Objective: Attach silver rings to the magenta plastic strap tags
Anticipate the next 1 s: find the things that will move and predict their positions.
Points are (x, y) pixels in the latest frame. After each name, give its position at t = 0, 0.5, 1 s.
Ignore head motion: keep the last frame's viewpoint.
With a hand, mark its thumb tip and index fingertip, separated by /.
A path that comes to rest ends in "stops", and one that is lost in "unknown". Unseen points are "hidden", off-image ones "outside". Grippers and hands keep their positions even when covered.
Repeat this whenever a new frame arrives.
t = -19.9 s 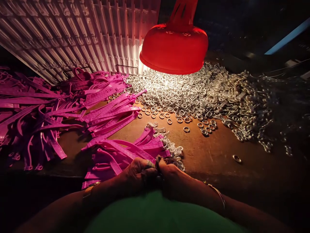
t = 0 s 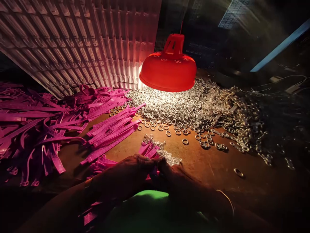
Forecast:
magenta plastic strap tag: (153, 172) (155, 179) (153, 182)
left hand: (159, 164)/(157, 172) (156, 174)/(151, 191) (158, 184)/(148, 197)

